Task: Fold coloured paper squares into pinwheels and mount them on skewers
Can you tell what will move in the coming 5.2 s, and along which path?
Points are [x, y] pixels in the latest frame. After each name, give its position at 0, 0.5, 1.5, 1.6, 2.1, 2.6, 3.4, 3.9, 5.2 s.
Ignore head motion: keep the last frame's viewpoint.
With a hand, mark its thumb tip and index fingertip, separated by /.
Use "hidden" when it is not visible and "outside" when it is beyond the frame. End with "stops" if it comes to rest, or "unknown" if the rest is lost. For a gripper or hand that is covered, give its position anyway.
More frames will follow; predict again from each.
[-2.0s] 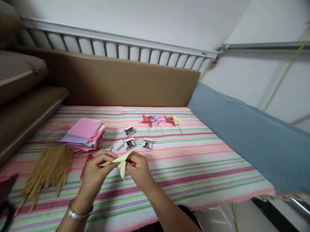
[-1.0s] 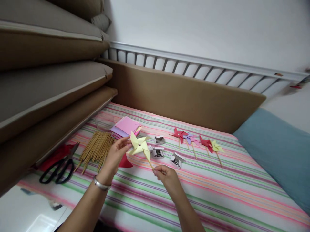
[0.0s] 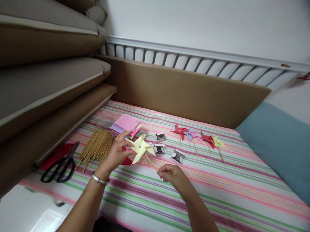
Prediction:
yellow paper pinwheel on a skewer: [142, 148] [142, 148] [141, 157] [143, 156] [144, 157] [148, 146] [150, 141] [152, 138] [146, 151]
left hand: [136, 150]/[134, 149] [137, 151]/[136, 151] [131, 149]/[135, 149] [132, 149]/[135, 149] [132, 149]/[135, 151] [137, 151]/[137, 151] [137, 149]/[140, 144] [157, 160]/[155, 149] [138, 155]/[138, 148]
right hand: [158, 172]/[159, 175] [158, 175]/[158, 177] [166, 173]/[165, 176] [166, 172]/[165, 174] [169, 170]/[167, 172] [169, 164]/[169, 167] [167, 163]/[167, 165] [163, 162]/[164, 164] [167, 168]/[166, 170]

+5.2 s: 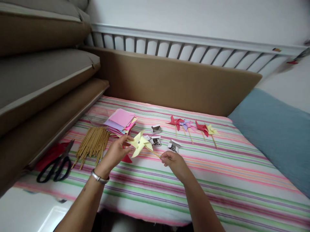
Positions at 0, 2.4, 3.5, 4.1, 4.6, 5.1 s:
yellow paper pinwheel on a skewer: [140, 144] [196, 123] [196, 126] stops
red paper square: [127, 159] [127, 159] [127, 159] [121, 153] [121, 153] [130, 149]
left hand: [134, 149]/[133, 141] [136, 140]/[133, 135] outside outside outside outside
right hand: [163, 158]/[162, 160] [193, 137]/[195, 137] [189, 193]/[186, 187] [124, 163]/[125, 154] [127, 161]/[126, 155] [135, 152]/[131, 152]

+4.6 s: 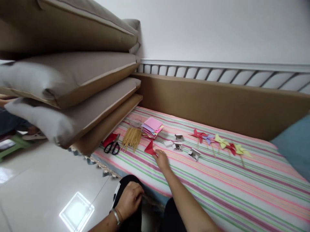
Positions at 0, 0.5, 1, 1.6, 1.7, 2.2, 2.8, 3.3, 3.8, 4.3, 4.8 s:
red paper square: [150, 149] [158, 146] [166, 169] [174, 190] [171, 191] [170, 189] [168, 187] [166, 182] [171, 182] [171, 181] [169, 180]
left hand: [141, 194]/[146, 195] [143, 194]/[145, 194] [158, 168]/[161, 168] [171, 183]/[177, 183] [172, 184]/[176, 181] [173, 195]/[171, 186] [172, 189]/[167, 178] [170, 187]/[165, 183] [174, 189]/[169, 185] [174, 190]/[171, 186] [176, 193]/[170, 182]
right hand: [154, 155]/[153, 151] [162, 149]/[158, 149] [180, 181]/[174, 178] [189, 204]/[182, 196] [189, 205]/[182, 198] [187, 193]/[180, 189] [187, 194]/[185, 183] [170, 207]/[160, 199] [173, 197]/[170, 197] [176, 189]/[174, 191] [173, 186]/[172, 188]

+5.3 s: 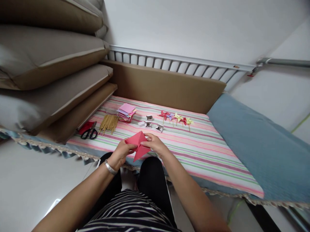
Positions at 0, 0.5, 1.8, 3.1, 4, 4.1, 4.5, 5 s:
left hand: [138, 146]/[137, 142] [141, 145]/[141, 144] [139, 144]/[136, 146] [139, 150]/[138, 151] [136, 144]/[138, 143] [136, 145]/[137, 145] [136, 144]/[135, 144] [136, 143]/[133, 144]
right hand: [141, 142]/[141, 135] [141, 142]/[142, 133] [142, 150]/[138, 151] [141, 149]/[140, 149] [142, 146]/[143, 137] [141, 145]/[143, 137] [141, 144]/[145, 135] [142, 153]/[138, 151]

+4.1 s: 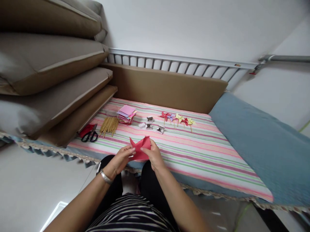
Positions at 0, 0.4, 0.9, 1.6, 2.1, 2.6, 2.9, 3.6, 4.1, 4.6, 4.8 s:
red paper square: [140, 148] [135, 148] [135, 147] [136, 149] [135, 149] [139, 153] [141, 155] [138, 147] [136, 145] stops
left hand: [136, 148]/[137, 148] [136, 147]/[135, 147] [135, 145]/[133, 147] [140, 150]/[136, 151] [139, 150]/[138, 152] [138, 155]/[138, 155] [139, 155]/[139, 154] [140, 145]/[140, 145] [137, 143]/[135, 144] stops
right hand: [141, 147]/[143, 140] [141, 147]/[144, 137] [142, 156]/[138, 154] [140, 151]/[139, 152] [141, 151]/[139, 152] [142, 152]/[139, 139] [143, 153]/[138, 141] [141, 144]/[143, 135] [145, 155]/[141, 151] [146, 153]/[142, 148] [146, 152]/[141, 147]

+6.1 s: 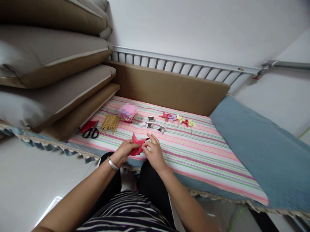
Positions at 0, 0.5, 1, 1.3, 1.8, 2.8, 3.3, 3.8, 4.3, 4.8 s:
red paper square: [138, 146] [137, 146] [116, 146] [92, 154] [97, 149] [105, 149] [104, 149] [105, 141] [118, 134] [127, 135]
left hand: [142, 145]/[142, 145] [142, 146]/[142, 146] [117, 146]/[117, 148] [93, 152]/[92, 155] [97, 149]/[97, 150] [105, 148]/[104, 150] [104, 148]/[104, 150] [105, 141]/[104, 143] [119, 133]/[119, 133] [131, 136]/[131, 135]
right hand: [143, 147]/[142, 147] [144, 146]/[142, 147] [128, 143]/[127, 141] [120, 133]/[120, 132] [119, 130]/[120, 132] [149, 126]/[150, 127] [149, 127]/[150, 128] [148, 124]/[150, 124] [136, 131]/[136, 132] [133, 137]/[131, 138]

